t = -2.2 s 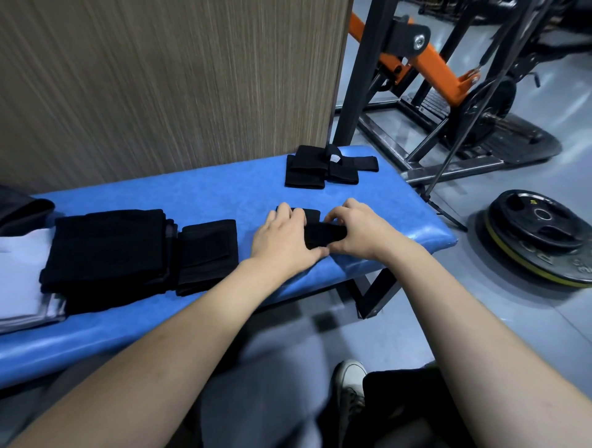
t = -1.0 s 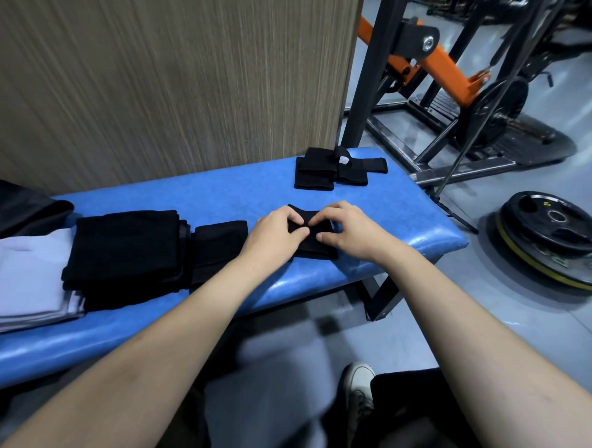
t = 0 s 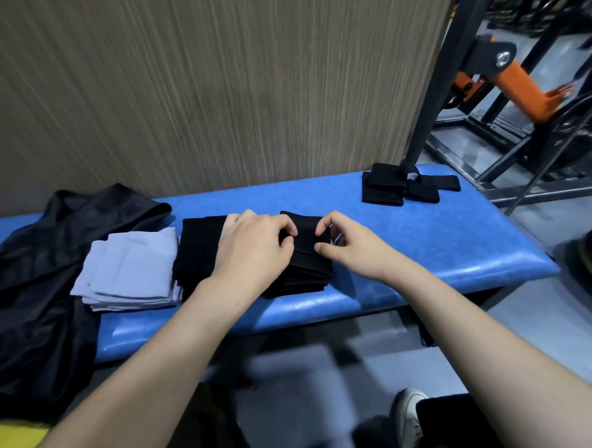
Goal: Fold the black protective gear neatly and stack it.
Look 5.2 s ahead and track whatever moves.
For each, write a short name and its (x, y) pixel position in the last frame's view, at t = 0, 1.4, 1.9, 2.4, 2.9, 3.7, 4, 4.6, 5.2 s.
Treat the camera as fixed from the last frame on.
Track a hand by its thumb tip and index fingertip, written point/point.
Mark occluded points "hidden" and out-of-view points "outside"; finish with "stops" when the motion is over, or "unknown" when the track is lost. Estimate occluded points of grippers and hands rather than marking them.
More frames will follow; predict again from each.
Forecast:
black wrist wrap: (382, 193) (382, 193) (385, 211) (394, 234) (394, 243) (393, 248) (389, 248) (386, 237) (406, 241)
left hand: (291, 228)/(294, 226) (380, 206)/(369, 188) (377, 224)/(377, 195) (390, 248)/(387, 233) (400, 258)/(384, 249) (412, 262)/(398, 237) (406, 256)/(392, 237) (373, 244)/(386, 204) (418, 258)/(411, 238)
right hand: (316, 245)/(320, 234) (384, 222)/(391, 193) (394, 225)/(389, 210) (407, 225)/(407, 218) (403, 228)/(408, 221) (447, 225)/(462, 243) (439, 233)/(450, 239) (451, 255)/(452, 235) (441, 263)/(440, 236)

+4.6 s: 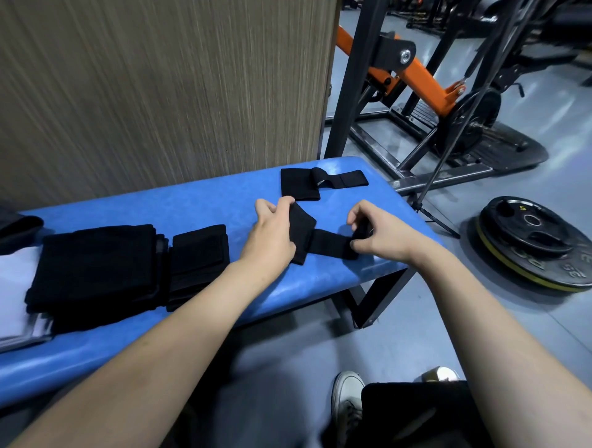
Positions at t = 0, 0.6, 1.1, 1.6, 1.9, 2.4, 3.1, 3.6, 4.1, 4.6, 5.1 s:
black wrist wrap: (298, 233) (318, 234) (320, 235) (329, 240) (324, 241) (324, 241) (322, 240) (292, 223) (213, 234) (208, 249) (203, 246)
left hand: (280, 242)/(291, 200) (323, 251)/(317, 232) (319, 244)/(299, 213) (322, 240)/(314, 217) (310, 240)/(310, 224) (310, 239)/(308, 223) (314, 234)/(311, 220) (268, 217)/(271, 206) (184, 228)/(185, 222) (189, 241)/(186, 237) (237, 216)/(234, 214)
right hand: (353, 245)/(353, 226) (346, 253)/(346, 227) (352, 257)/(356, 231) (354, 256)/(352, 233) (363, 263)/(359, 233) (353, 244)/(348, 218) (327, 247)/(323, 228) (307, 226)/(308, 216) (227, 231)/(225, 226) (216, 242)/(215, 239) (268, 227)/(268, 228)

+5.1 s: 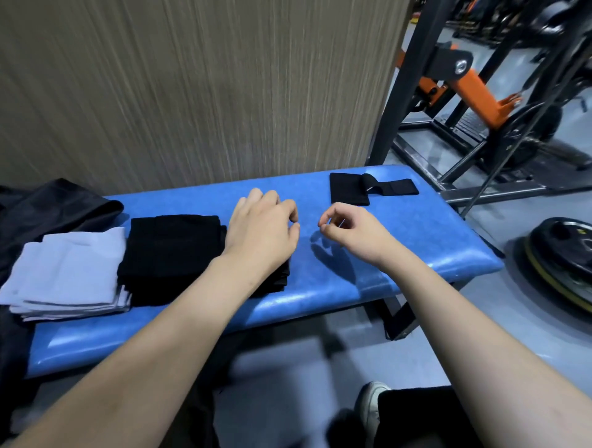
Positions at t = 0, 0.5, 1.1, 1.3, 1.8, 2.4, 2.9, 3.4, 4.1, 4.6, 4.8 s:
black wrist wrap: (349, 188) (349, 188) (351, 220) (356, 247) (355, 258) (346, 254) (367, 242) (371, 256) stops
left hand: (298, 215)/(293, 213) (336, 213)/(326, 198) (350, 236)/(343, 219) (362, 256)/(348, 236) (364, 296)/(340, 253) (349, 279)/(347, 229) (378, 275)/(385, 223) (375, 288)/(373, 252) (367, 258)/(367, 225) stops
right hand: (323, 228)/(323, 229) (352, 225)/(356, 200) (358, 238)/(349, 229) (371, 254)/(358, 248) (384, 264)/(373, 240) (370, 254)/(376, 244) (364, 260)/(364, 241) (387, 281)/(391, 250) (394, 267)/(397, 244) (395, 265)/(396, 246) (388, 267)/(390, 237)

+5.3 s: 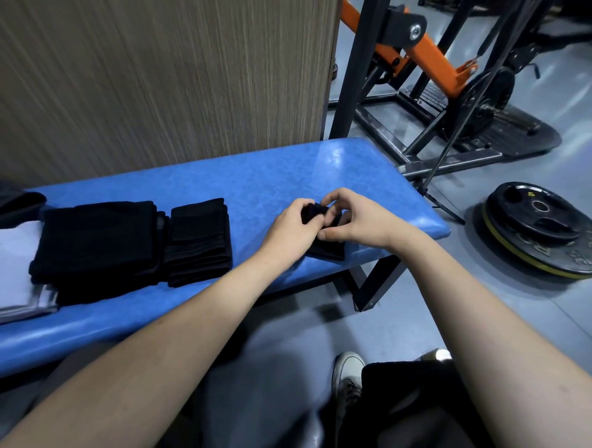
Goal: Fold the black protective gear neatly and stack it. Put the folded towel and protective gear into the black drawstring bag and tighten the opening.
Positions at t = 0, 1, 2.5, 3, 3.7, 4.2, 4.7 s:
black wrist wrap: (324, 233) (192, 207) (87, 241) stops
black drawstring bag: (18, 205) (18, 205) (18, 205) (18, 205) outside outside outside
left hand: (317, 216)/(318, 207) (182, 197)/(192, 179) (36, 222)/(50, 211) outside outside outside outside
right hand: (320, 237)/(324, 211) (229, 209)/(227, 197) (143, 215)/(137, 210) outside outside outside outside

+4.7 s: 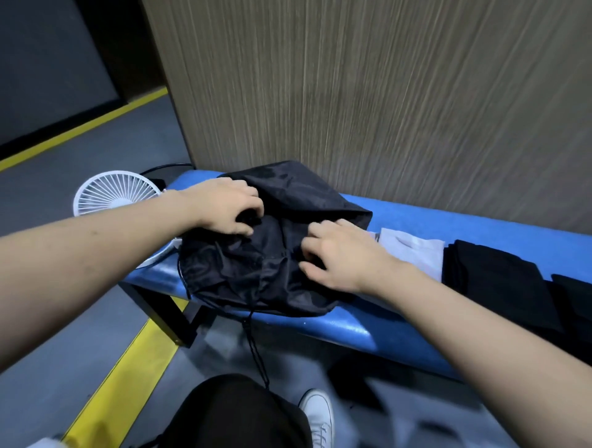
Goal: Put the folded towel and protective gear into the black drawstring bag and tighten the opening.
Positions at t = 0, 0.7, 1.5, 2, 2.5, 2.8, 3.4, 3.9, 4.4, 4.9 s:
black drawstring bag: (268, 242) (267, 245) (276, 238) (277, 238) (277, 232) (283, 227) (277, 228) (277, 239) stops
folded light gray towels: (409, 255) (409, 255) (409, 255) (409, 255) (409, 255) (409, 255) (409, 255) (409, 255) (421, 288) (416, 313)
left hand: (251, 236)/(262, 216) (225, 245)/(255, 203) (225, 264)/(226, 244) (248, 224)/(246, 220) (231, 245)/(265, 207) (214, 220)/(253, 207) (254, 209)/(262, 210) (327, 257)/(338, 237) (374, 335)/(387, 275) (350, 368)/(365, 292)
right hand: (301, 264)/(313, 258) (308, 293)/(303, 269) (313, 193)/(318, 181) (315, 264)/(310, 234) (324, 257)/(304, 237) (343, 240)/(334, 225) (311, 232)/(304, 231) (389, 236)/(381, 217) (397, 289)/(401, 248) (377, 302)/(385, 252)

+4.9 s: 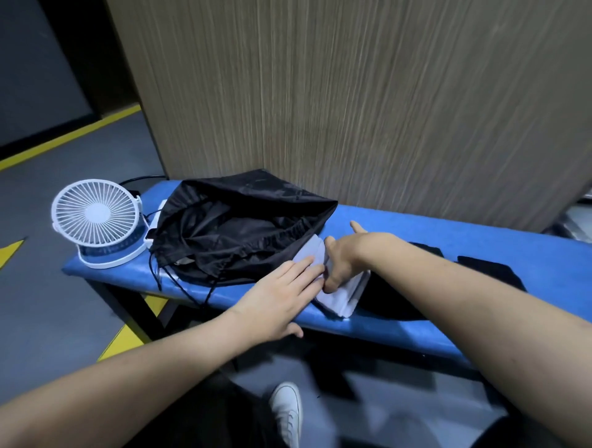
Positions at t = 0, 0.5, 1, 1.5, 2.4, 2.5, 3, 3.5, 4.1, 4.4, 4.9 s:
folded light gray towels: (333, 277) (307, 298) (304, 284) (297, 238) (233, 191) (235, 206) (242, 229) (243, 230) (240, 234) (242, 234) (231, 235)
left hand: (300, 340)/(312, 276) (284, 312)/(299, 295) (300, 296)/(300, 272) (286, 263)/(285, 230) (225, 207)/(225, 188) (225, 218)/(225, 201) (227, 227)/(229, 220) (231, 225)/(234, 202) (249, 223)/(256, 221) (274, 235)/(271, 236) (263, 238)/(255, 242)
right hand: (321, 283)/(331, 244) (298, 307)/(322, 252) (300, 294)/(318, 249) (311, 253)/(318, 205) (243, 208)/(242, 177) (244, 218)/(243, 190) (244, 229)/(260, 221) (246, 224)/(258, 200) (259, 234)/(258, 207) (283, 240)/(279, 229) (278, 259)/(276, 227)

